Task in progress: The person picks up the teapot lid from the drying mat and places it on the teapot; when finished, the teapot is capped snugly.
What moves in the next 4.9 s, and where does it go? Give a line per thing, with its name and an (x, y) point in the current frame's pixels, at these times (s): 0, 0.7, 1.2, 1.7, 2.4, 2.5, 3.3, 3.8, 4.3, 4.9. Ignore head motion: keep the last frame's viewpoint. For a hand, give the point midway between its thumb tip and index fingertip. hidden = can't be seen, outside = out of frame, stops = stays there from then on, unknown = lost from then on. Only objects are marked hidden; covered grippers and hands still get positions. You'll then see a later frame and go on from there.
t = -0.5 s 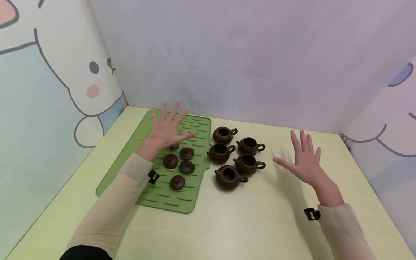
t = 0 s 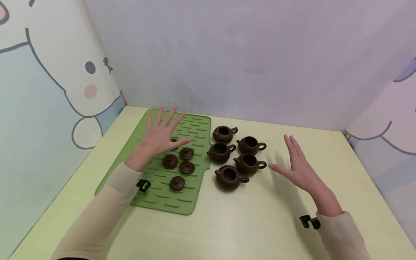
brown clay teapot lid: (177, 183) (177, 183) (177, 183) (177, 183) (178, 183) (178, 183) (184, 179) (197, 175) (210, 173) (223, 172)
left hand: (185, 127) (178, 144) (178, 159) (178, 169) (175, 184) (175, 184) (183, 180) (196, 175) (211, 172) (223, 171)
right hand: (281, 150) (269, 159) (263, 167) (258, 174) (251, 180) stops

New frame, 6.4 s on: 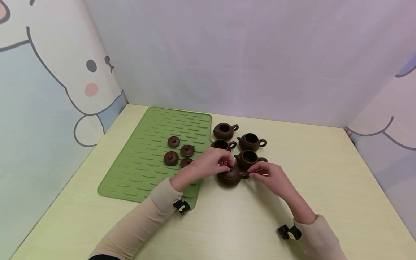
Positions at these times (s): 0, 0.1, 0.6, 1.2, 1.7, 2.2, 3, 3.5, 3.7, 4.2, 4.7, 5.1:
brown clay teapot lid: (186, 163) (186, 163) (186, 163) (186, 163) (186, 163) (188, 165) (192, 159) (201, 156) (205, 154) (217, 152) (231, 150) (243, 153)
left hand: (231, 169) (231, 168) (221, 163) (204, 159) (191, 160) (189, 162) (192, 157) (202, 152) (206, 152) (218, 150) (233, 147) (245, 149)
right hand: (250, 175) (251, 174) (257, 170) (263, 164) (267, 162) stops

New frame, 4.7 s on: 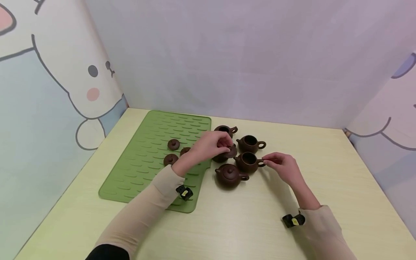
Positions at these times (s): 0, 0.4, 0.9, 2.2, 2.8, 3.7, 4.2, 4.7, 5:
brown clay teapot lid: (230, 152) (242, 154) (248, 156) stops
left hand: (232, 149) (244, 151) (250, 153) (252, 156) (242, 147) (211, 143) (191, 147) (175, 154) (172, 157)
right hand: (266, 161) (266, 161) (266, 161) (266, 161) (263, 153) (248, 145) (240, 144) (236, 145) (235, 145)

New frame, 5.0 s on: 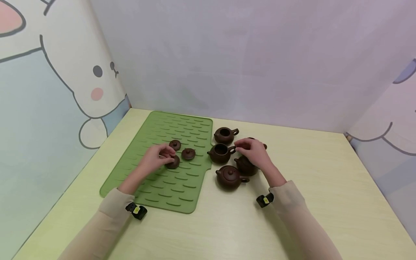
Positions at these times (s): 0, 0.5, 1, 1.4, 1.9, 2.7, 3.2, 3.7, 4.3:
brown clay teapot lid: (172, 162) (173, 162) (185, 153) (198, 148) (211, 146) (222, 148) stops
left hand: (173, 158) (173, 158) (185, 148) (198, 144) (212, 141) (223, 144) (223, 146) (222, 146) (214, 144)

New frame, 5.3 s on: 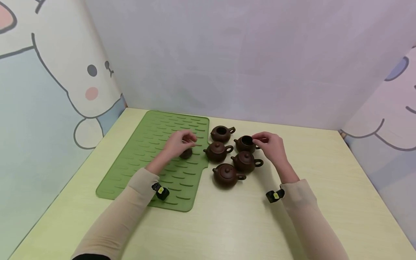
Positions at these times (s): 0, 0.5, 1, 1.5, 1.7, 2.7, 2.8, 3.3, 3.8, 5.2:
brown clay teapot lid: (186, 153) (186, 153) (186, 153) (186, 152) (186, 152) (188, 146) (190, 144) (204, 137) (220, 132) (248, 140)
left hand: (195, 143) (188, 146) (184, 149) (184, 150) (184, 150) (187, 143) (188, 142) (203, 134) (222, 128) (250, 136)
right hand: (255, 139) (259, 139) (263, 139) (263, 142) stops

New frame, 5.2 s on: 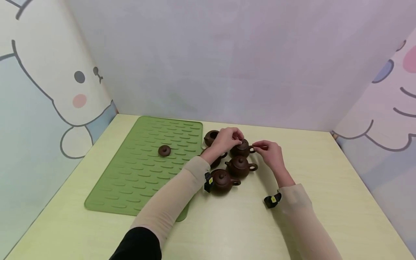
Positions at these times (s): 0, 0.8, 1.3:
left hand: (243, 140) (234, 134) (210, 130)
right hand: (256, 146) (253, 137) (240, 132)

